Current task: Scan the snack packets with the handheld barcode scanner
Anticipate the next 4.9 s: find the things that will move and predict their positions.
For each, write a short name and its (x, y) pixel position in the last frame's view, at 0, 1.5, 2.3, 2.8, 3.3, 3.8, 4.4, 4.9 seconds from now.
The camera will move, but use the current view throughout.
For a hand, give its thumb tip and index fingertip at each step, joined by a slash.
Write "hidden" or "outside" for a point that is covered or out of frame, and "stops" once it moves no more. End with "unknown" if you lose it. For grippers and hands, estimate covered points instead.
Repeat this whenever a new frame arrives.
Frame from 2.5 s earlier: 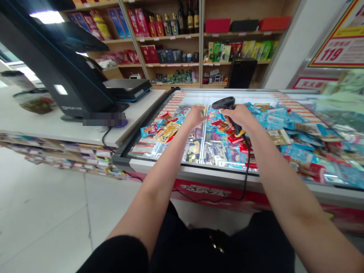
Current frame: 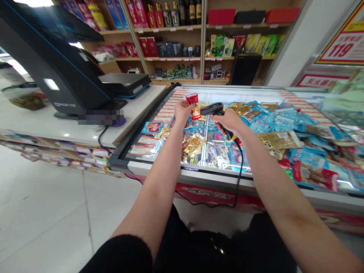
black handheld barcode scanner: (215, 111) (270, 96) (229, 108) (212, 112) (211, 111) (211, 111) (213, 111) (239, 105)
red snack packet: (194, 107) (244, 101) hidden hidden hidden hidden hidden hidden
blue snack packet: hidden hidden hidden (186, 123) (191, 111) (192, 110) (194, 111) (217, 114)
left hand: (194, 107)/(189, 103) (243, 106)/(241, 100) (199, 115)/(197, 113) (189, 129)/(183, 121) (190, 111)/(187, 111) (190, 110)/(187, 111) (190, 110)/(188, 111) (210, 110)/(206, 109)
right hand: (213, 120)/(217, 125) (261, 106)/(265, 112) (225, 118)/(229, 122) (210, 122)/(215, 125) (208, 121)/(213, 125) (209, 121)/(214, 127) (210, 121)/(215, 127) (234, 115)/(239, 119)

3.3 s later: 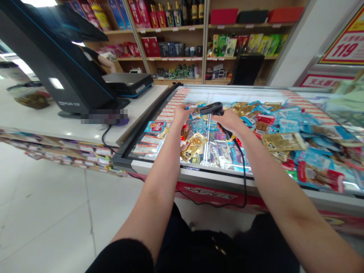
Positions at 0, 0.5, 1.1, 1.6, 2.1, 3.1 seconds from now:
black handheld barcode scanner: (214, 110) (215, 110) (216, 110) (244, 105) (275, 100) (213, 109)
blue snack packet: (195, 111) (195, 110) (197, 110) (220, 113) (254, 115) hidden
left hand: (192, 110)/(190, 111) (193, 109)/(190, 111) (193, 109)/(190, 110) (213, 109)/(209, 109) (239, 115)/(241, 112) (197, 122)/(186, 116)
right hand: (212, 120)/(217, 124) (213, 120)/(217, 126) (213, 120)/(219, 127) (238, 115)/(243, 119) (265, 110)/(270, 114) (210, 118)/(215, 121)

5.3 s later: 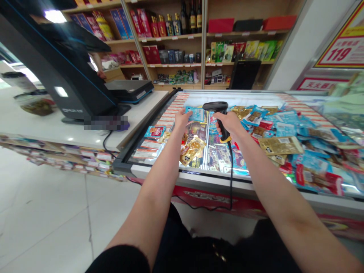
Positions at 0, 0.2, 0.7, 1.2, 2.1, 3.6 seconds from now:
black handheld barcode scanner: (218, 109) (216, 111) (211, 114) (211, 116) (288, 105) (226, 109)
blue snack packet: (196, 114) (189, 114) (187, 114) (189, 115) (266, 122) hidden
red snack packet: hidden hidden hidden hidden (180, 136) (210, 133)
left hand: (192, 113)/(191, 111) (188, 111)/(187, 109) (187, 110)/(186, 110) (190, 111)/(189, 111) (250, 117)/(251, 103) (203, 135)/(207, 123)
right hand: (214, 116)/(216, 120) (213, 118)/(216, 122) (210, 124)/(214, 131) (211, 126)/(215, 132) (277, 114)/(281, 118) (222, 118)/(226, 120)

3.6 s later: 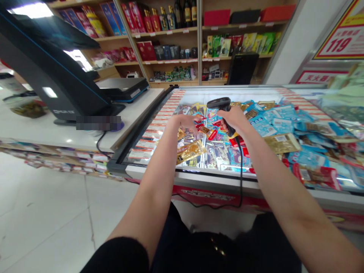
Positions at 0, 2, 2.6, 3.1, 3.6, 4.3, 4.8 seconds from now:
black handheld barcode scanner: (222, 105) (219, 111) (222, 110) (227, 110) (251, 103) (280, 103) (223, 110)
blue snack packet: hidden hidden (197, 109) (202, 106) (221, 105) (250, 117) hidden
right hand: (218, 114)/(222, 117) (217, 122)/(222, 129) (219, 120)/(223, 129) (225, 120)/(230, 129) (244, 114)/(249, 118) (268, 114)/(273, 118) (219, 120)/(223, 125)

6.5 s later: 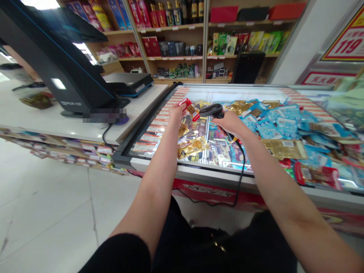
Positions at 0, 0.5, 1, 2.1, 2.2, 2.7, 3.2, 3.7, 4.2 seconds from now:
black handheld barcode scanner: (214, 111) (214, 112) (217, 111) (292, 94) (296, 95) (261, 105) (218, 109) stops
red snack packet: (191, 109) (190, 109) (194, 109) (260, 96) (265, 112) hidden hidden hidden hidden
gold snack packet: (169, 135) (169, 135) (169, 135) (169, 135) (169, 135) (169, 135) (174, 136) (200, 114) hidden
gold snack packet: (193, 146) (193, 146) (193, 146) (193, 146) (193, 146) (193, 146) (196, 135) (208, 118) (207, 120)
left hand: (186, 104)/(185, 103) (187, 104)/(185, 103) (191, 103)/(189, 102) (253, 93)/(247, 87) (254, 96)/(248, 88) (217, 123)/(213, 109) (195, 135)/(183, 125) (203, 120)/(197, 116) unknown
right hand: (213, 123)/(217, 127) (214, 123)/(219, 129) (216, 123)/(222, 129) (277, 107)/(282, 110) (281, 108)/(286, 111) (251, 115)/(257, 119) (215, 119)/(219, 123) (215, 116)/(219, 118) (215, 118)/(219, 120)

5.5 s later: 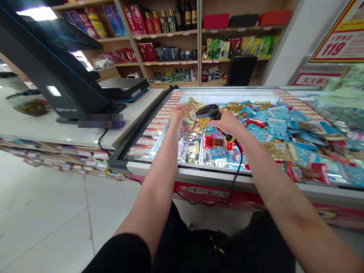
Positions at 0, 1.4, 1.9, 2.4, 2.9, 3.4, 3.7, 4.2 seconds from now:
black handheld barcode scanner: (211, 113) (225, 106) (216, 107) (215, 109) (216, 107) (216, 107) (216, 106) (223, 106)
gold snack packet: (200, 125) (200, 125) (200, 125) (190, 117) (186, 107) (187, 107) (188, 107) (196, 112)
left hand: (190, 107)/(189, 106) (196, 124)/(192, 115) (181, 115)/(179, 114) (192, 121)/(185, 113) (189, 110)/(185, 107) (188, 110)/(185, 107) (188, 110)/(185, 108) (193, 111)/(187, 107)
right hand: (211, 124)/(214, 123) (221, 117)/(225, 120) (212, 116)/(216, 117) (210, 119)/(215, 120) (212, 117)/(216, 120) (212, 117)/(216, 120) (212, 117)/(216, 121) (218, 116)/(222, 120)

